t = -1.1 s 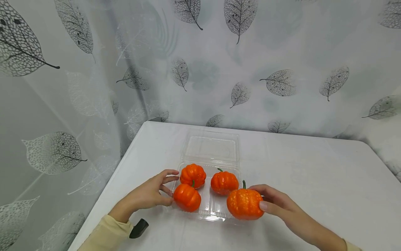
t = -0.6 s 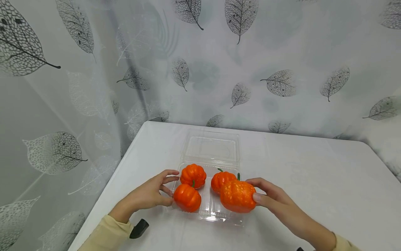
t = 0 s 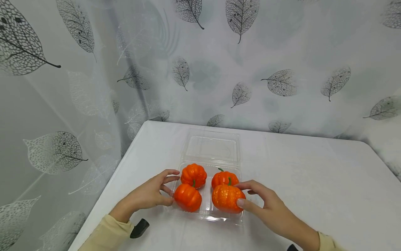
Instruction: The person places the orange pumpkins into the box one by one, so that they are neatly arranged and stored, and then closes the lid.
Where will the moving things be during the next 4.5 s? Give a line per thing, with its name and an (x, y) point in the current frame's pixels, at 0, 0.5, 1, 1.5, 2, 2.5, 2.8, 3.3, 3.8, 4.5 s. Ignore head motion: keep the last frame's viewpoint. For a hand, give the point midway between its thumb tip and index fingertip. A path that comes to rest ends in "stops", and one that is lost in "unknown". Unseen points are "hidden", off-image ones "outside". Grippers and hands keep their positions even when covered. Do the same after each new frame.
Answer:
orange toy pumpkin: (228, 199) (226, 204) stops
left hand: (179, 187) (179, 187) (179, 187) (179, 187) (174, 176) (175, 147) (171, 125) (170, 90) (161, 92) (163, 130)
right hand: (237, 194) (233, 200) (230, 201) (229, 202) (231, 201) (235, 180) (228, 159) (230, 108) (258, 102) (256, 139)

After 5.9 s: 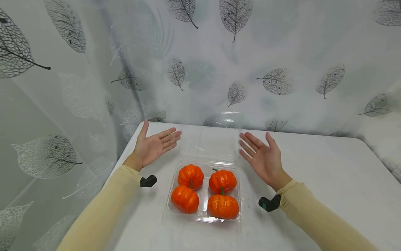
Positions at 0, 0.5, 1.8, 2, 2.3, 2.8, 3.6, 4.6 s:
clear plastic box with hinged lid: (207, 169) (205, 172) (204, 189) (203, 189) (203, 190) (203, 190) (204, 191) hidden
left hand: (163, 125) (161, 132) (167, 197) (166, 206) (165, 211) (165, 217) (164, 215) unknown
right hand: (257, 133) (254, 142) (245, 210) (243, 217) (241, 222) (241, 223) (243, 225) unknown

